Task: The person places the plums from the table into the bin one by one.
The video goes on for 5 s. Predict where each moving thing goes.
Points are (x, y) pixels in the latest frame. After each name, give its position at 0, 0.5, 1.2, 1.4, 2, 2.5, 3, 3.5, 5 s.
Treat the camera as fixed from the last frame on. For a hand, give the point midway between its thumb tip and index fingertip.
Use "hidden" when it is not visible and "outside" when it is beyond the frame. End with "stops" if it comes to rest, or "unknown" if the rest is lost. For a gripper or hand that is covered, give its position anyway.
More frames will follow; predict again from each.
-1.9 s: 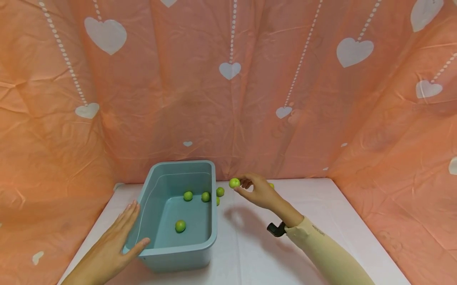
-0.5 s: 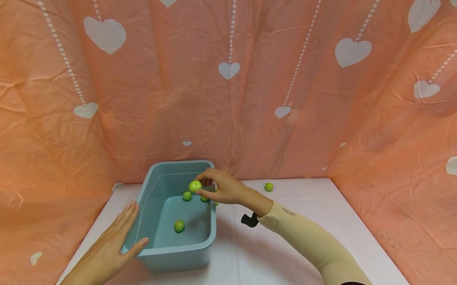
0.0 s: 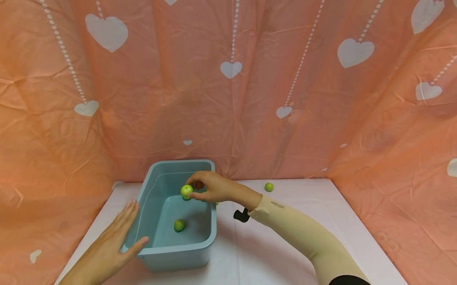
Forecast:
green plum: (186, 191) (179, 194) (176, 206) (176, 209) (176, 211) (177, 210) (199, 208) stops
right hand: (185, 193) (177, 197) (173, 209) (173, 211) (174, 214) (175, 213) (170, 207) (170, 194) (233, 178)

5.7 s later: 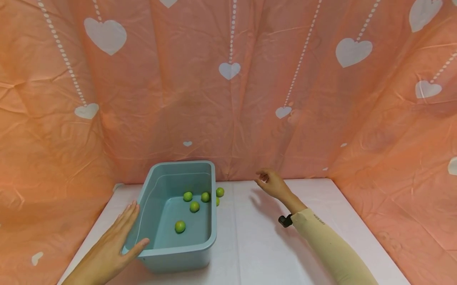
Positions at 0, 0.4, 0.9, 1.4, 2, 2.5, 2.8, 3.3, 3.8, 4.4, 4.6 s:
green plum: hidden hidden (269, 187) (269, 188) (268, 188) (263, 187) (259, 186) (250, 184) (243, 183) (232, 183) (228, 183)
right hand: (253, 178) (262, 180) (266, 186) (267, 187) (266, 189) (261, 188) (257, 188) (247, 187) (239, 186) (228, 186) (225, 185)

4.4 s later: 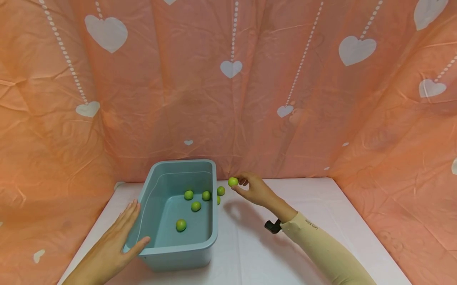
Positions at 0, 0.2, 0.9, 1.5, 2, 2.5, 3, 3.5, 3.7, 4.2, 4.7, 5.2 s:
green plum: (233, 182) (229, 182) (217, 181) (204, 183) (194, 187) (187, 192) (181, 195) (175, 201) (174, 203) (174, 206) (175, 207) (177, 212)
right hand: (229, 185) (226, 184) (214, 184) (201, 186) (191, 191) (184, 195) (178, 197) (173, 203) (171, 205) (171, 208) (172, 210) (174, 214)

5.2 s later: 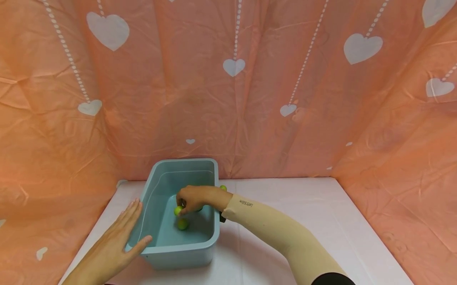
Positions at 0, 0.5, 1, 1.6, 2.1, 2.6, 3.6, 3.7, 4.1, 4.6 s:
green plum: (179, 211) (181, 210) (181, 204) (181, 195) stops
right hand: (176, 213) (179, 211) (171, 202) (181, 181) (199, 175) (215, 174) (218, 197) stops

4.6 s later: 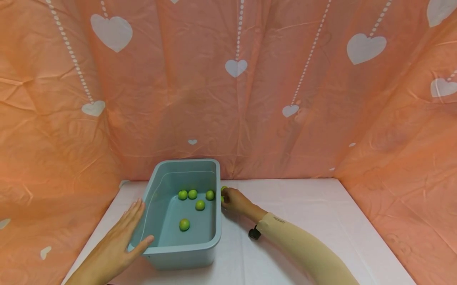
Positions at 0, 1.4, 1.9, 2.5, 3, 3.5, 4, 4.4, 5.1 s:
green plum: (223, 199) (224, 200) (226, 197) (228, 193) (227, 190) (227, 184) (222, 179) (213, 180) (198, 184)
right hand: (218, 201) (222, 202) (224, 199) (226, 195) (223, 192) (224, 187) (219, 180) (211, 182) (196, 187)

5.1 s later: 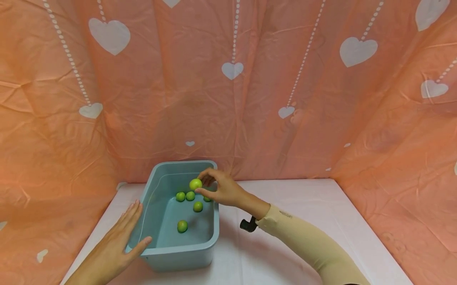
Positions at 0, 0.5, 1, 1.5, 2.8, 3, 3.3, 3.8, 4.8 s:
green plum: (196, 184) (188, 186) (181, 189) (178, 197) (184, 211) (184, 212) (184, 213) (204, 227) (204, 227)
right hand: (194, 188) (187, 188) (180, 191) (176, 198) (181, 213) (181, 213) (182, 214) (179, 211) (183, 181)

